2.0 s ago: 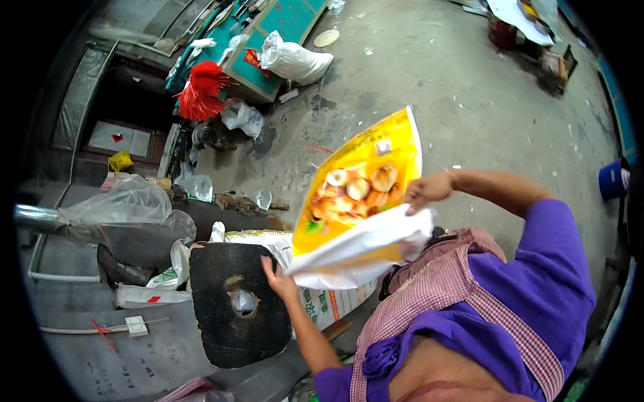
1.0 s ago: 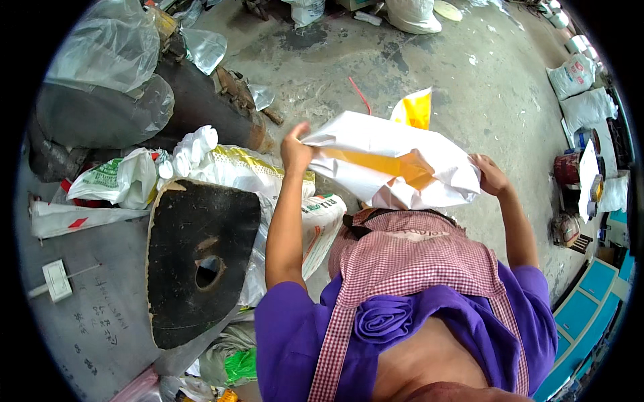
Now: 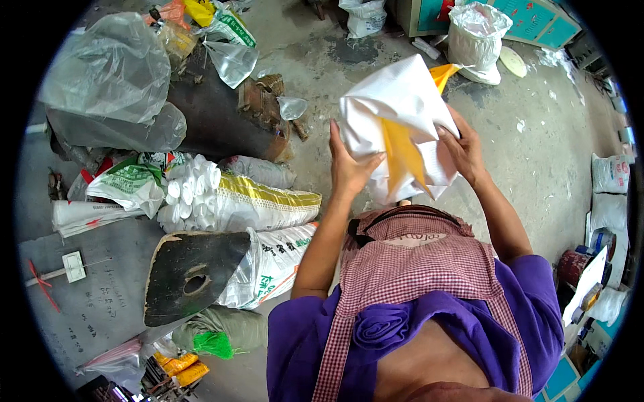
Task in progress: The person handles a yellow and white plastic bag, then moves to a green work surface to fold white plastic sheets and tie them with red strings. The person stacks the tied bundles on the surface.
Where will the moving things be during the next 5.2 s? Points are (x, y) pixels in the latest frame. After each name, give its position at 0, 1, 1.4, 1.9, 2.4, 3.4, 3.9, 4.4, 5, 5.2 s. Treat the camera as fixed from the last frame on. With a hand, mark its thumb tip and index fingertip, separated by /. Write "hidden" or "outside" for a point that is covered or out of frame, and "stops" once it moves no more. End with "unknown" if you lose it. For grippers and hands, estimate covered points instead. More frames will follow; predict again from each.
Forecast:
yellow and white plastic sack: (397, 129) (443, 115) (395, 88) (388, 42) (338, 42) outside outside outside outside outside
left hand: (378, 153)/(330, 122) (403, 69)/(409, 45) (327, 95)/(283, 74) (351, 29)/(342, 6) (270, 60)/(269, 49) (249, 12)/(246, 8) outside (215, 6)/(216, 3) (208, 15)/(200, 16) (218, 8)/(210, 4)
right hand: (439, 129)/(441, 107) (455, 128)/(449, 100) (444, 114)/(437, 120) (402, 66)/(400, 50) (402, 21)/(402, 36) outside outside outside outside outside

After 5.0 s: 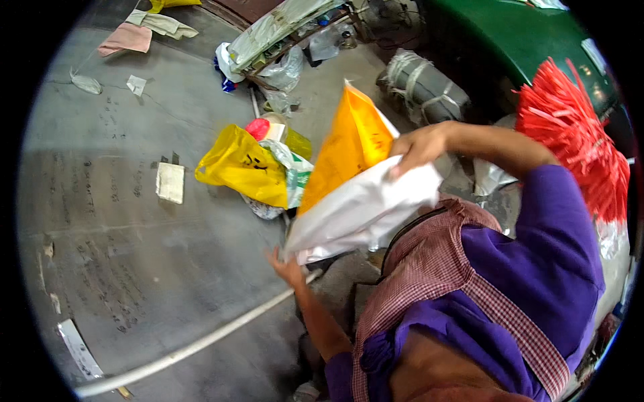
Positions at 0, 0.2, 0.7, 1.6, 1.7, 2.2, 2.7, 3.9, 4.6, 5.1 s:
yellow and white plastic sack: (357, 186) (361, 180) (318, 65) (285, 33) (291, 16) outside hidden outside outside outside
left hand: (305, 242)/(285, 237) (320, 225)/(293, 208) (308, 94)/(300, 86) (255, 26)/(253, 22) (263, 8)/(264, 3) outside outside outside outside outside/(284, 0)
right hand: (383, 177)/(385, 183) (377, 119)/(383, 135) (312, 61)/(314, 57) (313, 36)/(315, 27) (305, 21)/(310, 17) unknown

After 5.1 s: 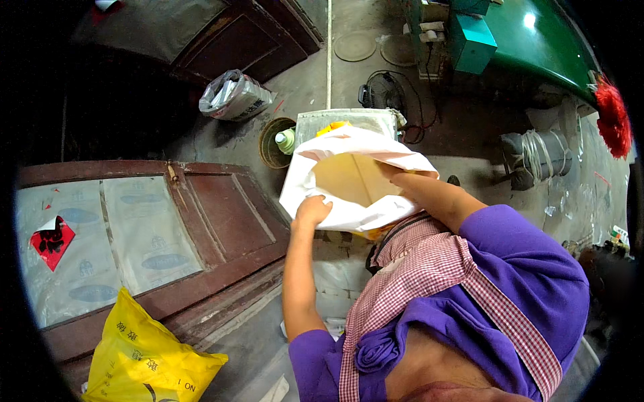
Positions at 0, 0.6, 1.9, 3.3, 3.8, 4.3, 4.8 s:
yellow and white plastic sack: (354, 178) (349, 182) (342, 198) (331, 196) (343, 191) (370, 152) (400, 110)
left hand: (330, 204)/(323, 200) (320, 200)/(314, 190) (328, 205)/(313, 196) (330, 228)/(329, 219) (317, 206)/(306, 197) (467, 72)/(468, 64) (499, 52)/(502, 49)
right hand: (365, 173)/(364, 174) (377, 185)/(377, 187) (360, 215)/(363, 219) (312, 217)/(315, 225) (495, 108)/(492, 109) (532, 127)/(533, 129) (532, 107)/(531, 108)

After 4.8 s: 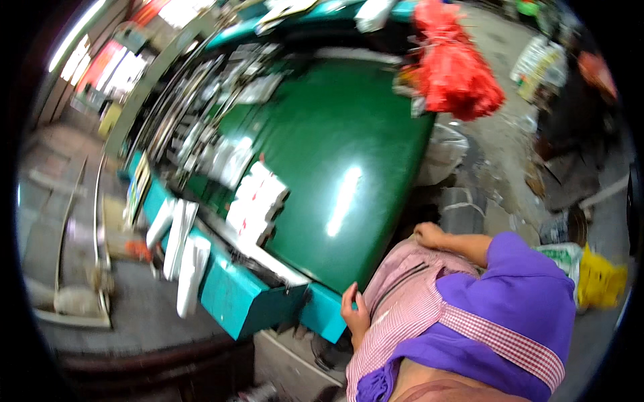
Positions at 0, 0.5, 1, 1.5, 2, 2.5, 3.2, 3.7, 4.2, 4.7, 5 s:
yellow and white plastic sack: outside (385, 400) stops
stack of white plastic bags: hidden hidden hidden (202, 152) (212, 145) (259, 121) (273, 115) (285, 120) (320, 143) (303, 135) (310, 141)
stack of white plastic bags: hidden hidden hidden (209, 157) (225, 150) (276, 130) (298, 128) (309, 136) (309, 133) stops
pile of white plastic bags: (223, 161) (223, 161) (223, 161) (239, 174) (259, 167) (313, 150) (333, 153) (340, 158) (298, 149) (260, 117) (260, 117)
left hand: (358, 294)/(355, 285) (352, 217)/(345, 210) (311, 241)/(295, 245) (314, 240)/(299, 245) (313, 240)/(298, 244) (305, 235)/(289, 241) (284, 191)/(270, 194) (363, 197)/(369, 201) (283, 158)/(285, 158) (315, 172)/(309, 172) (324, 177)/(308, 172)
right hand: (416, 239)/(416, 234) (390, 167)/(384, 163) (306, 142)/(295, 132) (206, 169)/(198, 158) (240, 167)/(232, 158) (295, 146)/(287, 137) (319, 148)/(309, 137) (300, 137)/(295, 125) (335, 142)/(346, 147) (321, 147)/(311, 141) (330, 152)/(328, 152)

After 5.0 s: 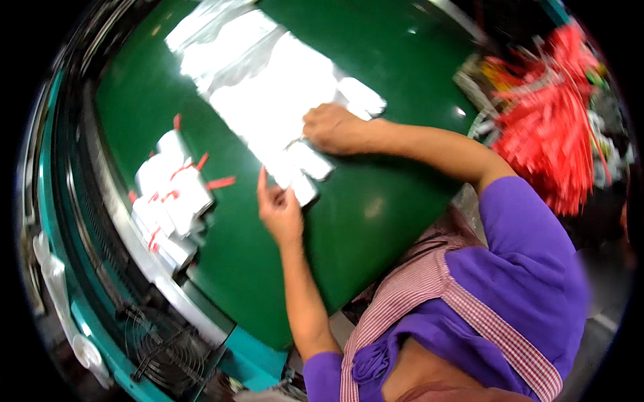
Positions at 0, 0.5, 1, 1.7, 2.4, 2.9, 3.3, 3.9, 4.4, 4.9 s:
stack of white plastic bags: (287, 106) (337, 186) (332, 198) (319, 194) (364, 240) (364, 228) (360, 221) (337, 275) (349, 254) (351, 245)
red plastic string: hidden hidden hidden hidden hidden hidden hidden (390, 126) (313, 224) (293, 236)
left hand: (290, 188)/(263, 169) (356, 290)/(346, 269) (350, 235)/(346, 232) (341, 218)/(333, 211) (352, 273)/(354, 258) (359, 258)/(361, 241) (342, 233)/(331, 218) (348, 287)/(342, 269) (344, 251)/(341, 234) (335, 252)/(333, 253)
right hand: (317, 139)/(314, 137) (431, 227)/(402, 210) (411, 218)/(397, 220) (365, 227)/(347, 200) (388, 226)/(365, 221) (401, 236)/(376, 216) (374, 192)/(369, 185) (367, 253)/(368, 249) (353, 263)/(352, 270) (360, 271)/(358, 270)

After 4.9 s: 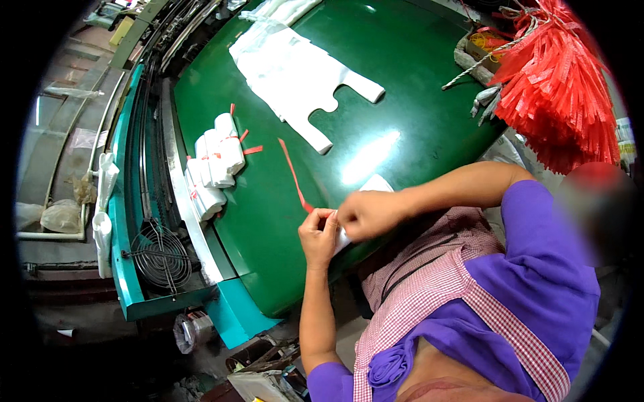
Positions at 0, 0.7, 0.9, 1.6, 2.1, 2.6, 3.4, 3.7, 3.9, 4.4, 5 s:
stack of white plastic bags: (354, 213) (338, 228) (259, 141) (243, 143) stops
stack of white plastic bags: (297, 75) (297, 75) (297, 75) (333, 166) (328, 158) (323, 171) (359, 203) (351, 191) (360, 195) (381, 196) (371, 240)
red plastic string: (300, 193) (323, 210) (255, 139) (249, 132) stops
left hand: (334, 212)/(333, 215) (277, 203)/(274, 203) (264, 210)/(261, 208) (353, 265)/(359, 241) (347, 189)/(344, 183) (350, 200)/(347, 201) (351, 244)/(357, 227) (338, 209)/(349, 193) (347, 218)/(355, 202) (349, 201)/(344, 190) (357, 251)/(354, 234)
right hand: (351, 230)/(352, 231) (348, 208)/(327, 195) (261, 146)/(257, 130) (423, 203)/(392, 174) (373, 183)/(366, 177) (354, 188)/(336, 168) (385, 186)/(354, 173) (386, 185)/(364, 189) (403, 187)/(379, 188) (373, 178)/(368, 169) (382, 234)/(374, 233)

